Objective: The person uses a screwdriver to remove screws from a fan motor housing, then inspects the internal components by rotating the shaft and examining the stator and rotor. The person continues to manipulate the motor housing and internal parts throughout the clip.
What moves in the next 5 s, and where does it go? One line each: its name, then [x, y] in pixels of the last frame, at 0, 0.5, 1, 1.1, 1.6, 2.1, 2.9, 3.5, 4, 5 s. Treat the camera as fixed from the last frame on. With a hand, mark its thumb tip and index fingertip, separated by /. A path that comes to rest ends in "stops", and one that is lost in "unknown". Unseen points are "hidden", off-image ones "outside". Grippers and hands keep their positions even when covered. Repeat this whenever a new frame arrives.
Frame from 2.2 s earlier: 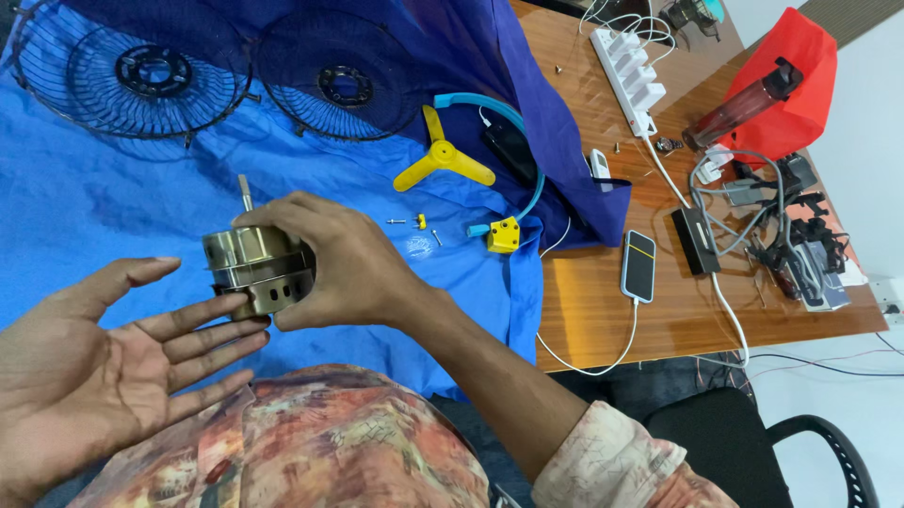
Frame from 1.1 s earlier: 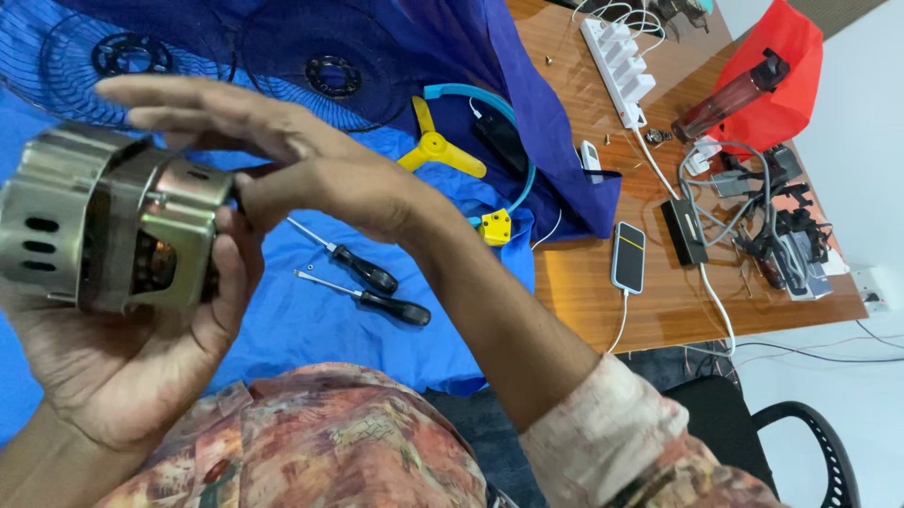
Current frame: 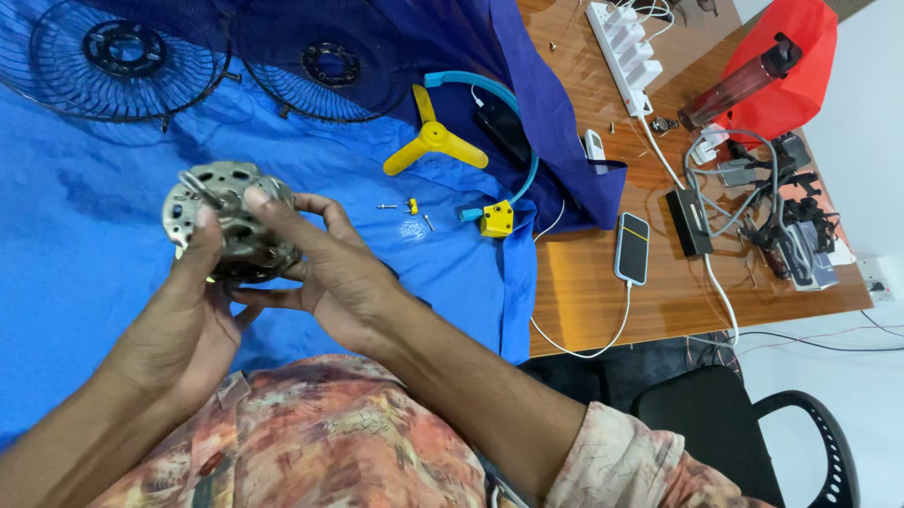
metal fan motor: [230, 226] [360, 265] [356, 281] [357, 277] [357, 252] [357, 252] [340, 243] [311, 261] [300, 270] [293, 275]
left hand: [203, 214]/[245, 207] [233, 278]/[228, 265] [288, 271]/[275, 265] [286, 270]/[278, 265] [278, 273]/[281, 265] [244, 251]/[238, 251] [238, 189]/[243, 181] [241, 223]/[246, 217] [232, 238]/[235, 224] [226, 239]/[227, 236]
right hand: [259, 200]/[276, 202] [366, 247]/[351, 235] [361, 281]/[331, 250] [366, 279]/[333, 247] [361, 247]/[330, 214] [364, 251]/[330, 216] [344, 239]/[308, 198] [314, 245]/[280, 216] [307, 251]/[263, 230] [293, 247]/[235, 237]

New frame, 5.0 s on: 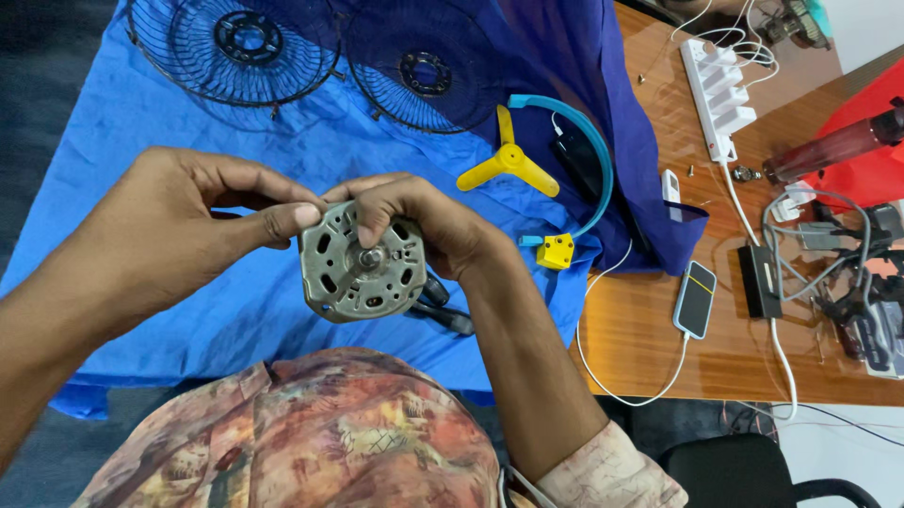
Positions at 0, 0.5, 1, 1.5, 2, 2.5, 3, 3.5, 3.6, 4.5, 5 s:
metal fan motor: [363, 260] [365, 257] [369, 262] [362, 255] [376, 255] [377, 263] stops
left hand: [311, 215]/[311, 212] [304, 219]/[313, 215] [301, 235]/[302, 231] [295, 221]/[296, 220] [306, 224]/[326, 215] [308, 215]/[319, 226] [306, 219]/[302, 230] [295, 216]/[306, 234] [302, 209]/[311, 219] [315, 219]/[320, 214] [320, 223]/[316, 217]
right hand: [370, 233]/[316, 213] [370, 230]/[311, 217] [368, 234]/[315, 232] [360, 228]/[321, 227] [384, 224]/[318, 216] [392, 235]/[319, 214] [382, 243]/[323, 213] [380, 237]/[321, 211] [383, 238]/[323, 207] [395, 237]/[333, 211] [387, 237]/[328, 214]

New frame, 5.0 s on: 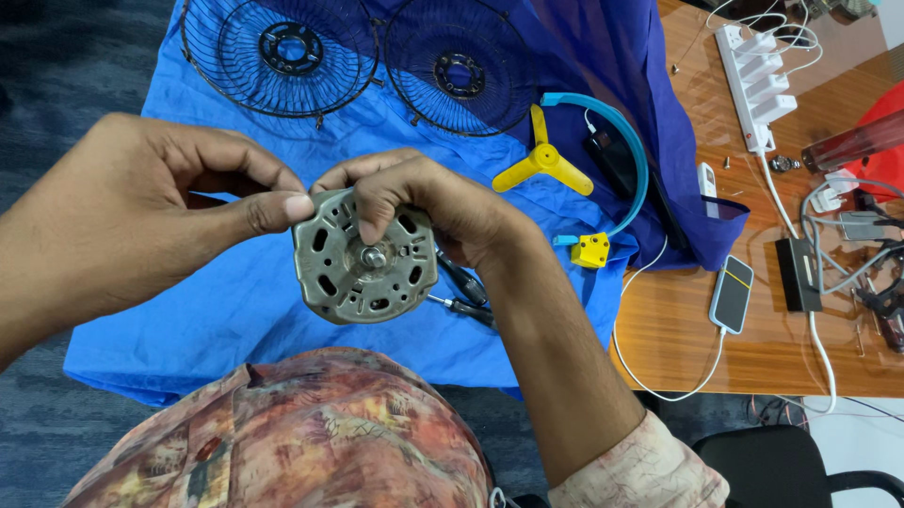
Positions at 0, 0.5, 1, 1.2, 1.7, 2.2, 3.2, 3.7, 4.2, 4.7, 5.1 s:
metal fan motor: [364, 255] [362, 255] [355, 255] [354, 254] [350, 254] [349, 253] [378, 248] [379, 245] [371, 245] [355, 239] [352, 243]
small silver nut: [312, 209] [306, 207] [299, 206] [299, 206] [291, 208] [299, 201] [315, 186] [315, 184] [306, 180] [289, 180] [285, 187]
left hand: [303, 212]/[303, 207] [296, 205]/[300, 205] [279, 212]/[294, 207] [282, 213]/[299, 209] [272, 213]/[293, 201] [270, 199]/[284, 189] [287, 183]/[311, 175] [293, 181]/[314, 172] [290, 175]/[312, 170] [268, 177]/[291, 166] [261, 176]/[287, 174]
right hand: [374, 226]/[317, 203] [369, 222]/[315, 211] [359, 220]/[309, 210] [363, 222]/[305, 207] [351, 220]/[297, 206] [352, 216]/[291, 210] [395, 211]/[312, 180] [396, 205]/[313, 179] [388, 205]/[306, 179] [362, 209]/[284, 175] [358, 213]/[279, 179]

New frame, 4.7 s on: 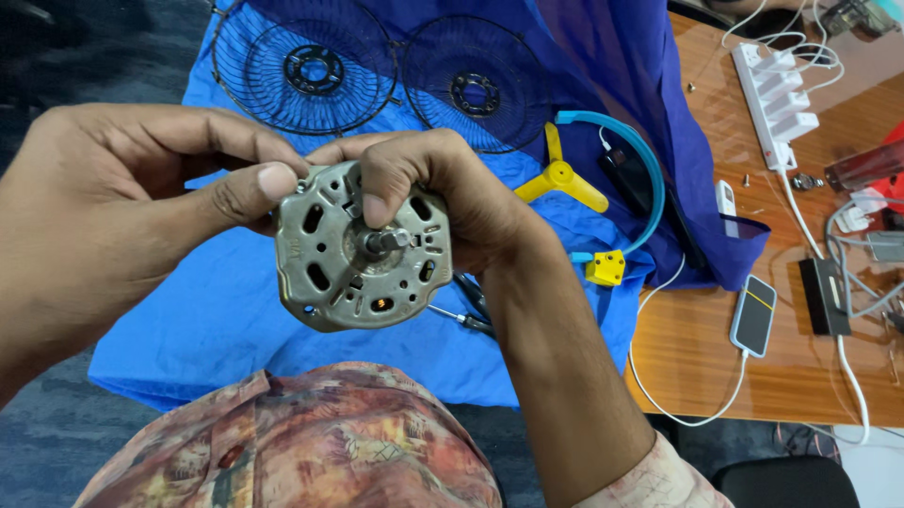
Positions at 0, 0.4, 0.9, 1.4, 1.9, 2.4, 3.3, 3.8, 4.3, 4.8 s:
small silver nut: [301, 188] [297, 194] [301, 190] [311, 181] [320, 180] [315, 168] [309, 166] [299, 167] [294, 173] [295, 162]
left hand: [281, 184]/[303, 174] [274, 182]/[299, 182] [284, 183]/[302, 171] [294, 164]/[315, 167] [304, 166]/[320, 166] [297, 146]/[316, 160] [303, 150]/[315, 147] [273, 157]/[302, 157] [277, 159]/[301, 157] [224, 127]/[319, 151]
right hand: [371, 215]/[296, 183] [368, 219]/[290, 187] [375, 208]/[295, 187] [392, 206]/[308, 178] [402, 207]/[317, 175] [401, 196]/[335, 178] [397, 198]/[324, 172] [392, 198]/[322, 174] [389, 201]/[311, 181] [387, 191]/[312, 169]

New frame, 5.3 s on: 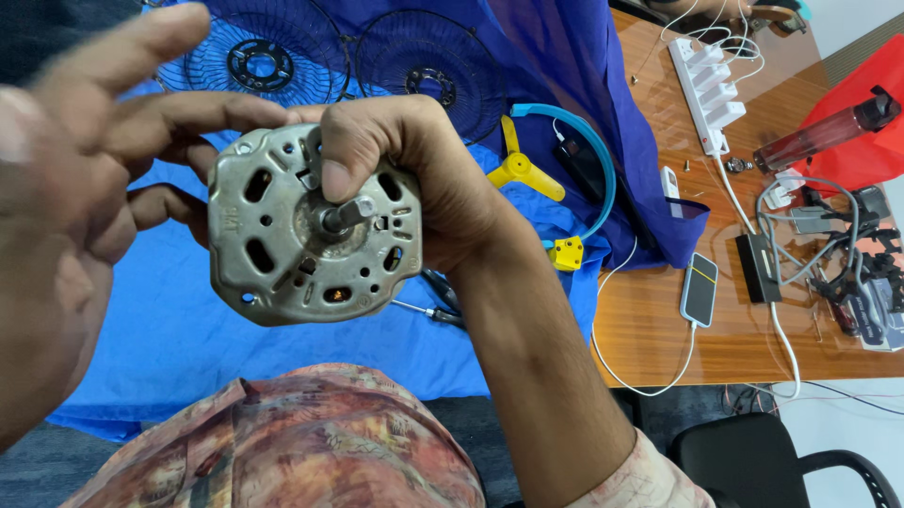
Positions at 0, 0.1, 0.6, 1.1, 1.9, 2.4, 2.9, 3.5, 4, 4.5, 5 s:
metal fan motor: [315, 223] [317, 218] [314, 214] [312, 209] [315, 226] [317, 232] [301, 236] [291, 232] [280, 228] [281, 238] [288, 235]
left hand: [34, 99]/[198, 64] [37, 111]/[219, 94] [214, 321]/[227, 86] [301, 367]/[216, 92] [338, 325]/[267, 136] [337, 328]/[293, 165] [337, 329]/[287, 168] [325, 315]/[257, 171] [318, 312]/[262, 175] [329, 317]/[267, 159] [337, 316]/[260, 157]
right hand: [338, 181]/[276, 167] [346, 176]/[264, 155] [329, 164]/[303, 162] [335, 164]/[338, 160] [336, 184]/[338, 181] [331, 186]/[337, 189] [314, 190]/[321, 195] [304, 185]/[305, 191] [299, 184]/[298, 192] [294, 197]/[290, 207] [304, 198]/[306, 205]

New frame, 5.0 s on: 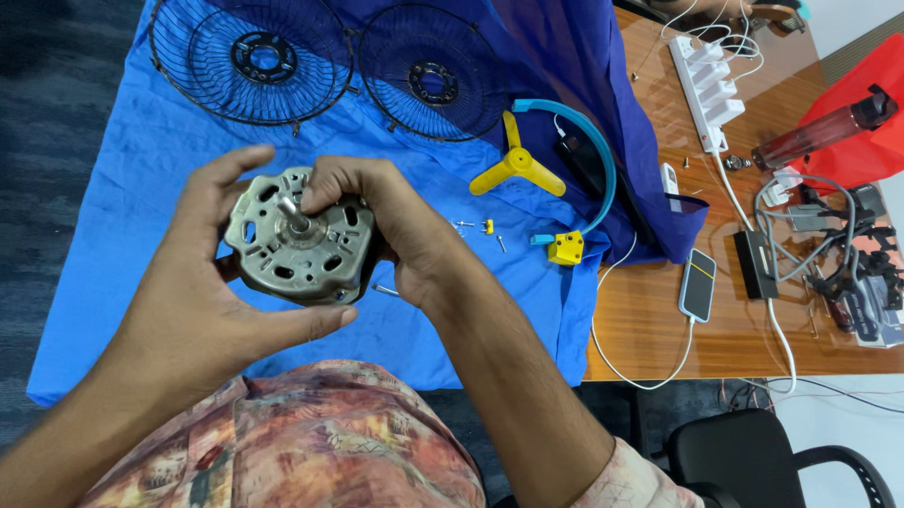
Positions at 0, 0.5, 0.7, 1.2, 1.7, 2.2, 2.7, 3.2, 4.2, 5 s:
metal fan motor: [299, 236] [294, 238] [287, 241] [269, 230] [262, 232] [268, 229] [263, 235] [264, 234] [302, 190] [258, 207]
left hand: [347, 316]/[272, 158] [336, 319]/[278, 181] [334, 321]/[268, 159] [322, 315]/[239, 146] [304, 300]/[246, 159] [307, 296]/[259, 185] [301, 296]/[213, 183] [297, 300]/[219, 169] [267, 171]/[279, 169] [200, 177]/[214, 187]
right hand: [315, 199]/[316, 206] [306, 202]/[304, 206] [299, 206]/[297, 210] [264, 220]/[274, 177] [235, 237]/[279, 180] [234, 241]/[290, 191] [233, 256]/[286, 187] [234, 268]/[284, 196] [261, 211]/[374, 116] [256, 242]/[286, 164]

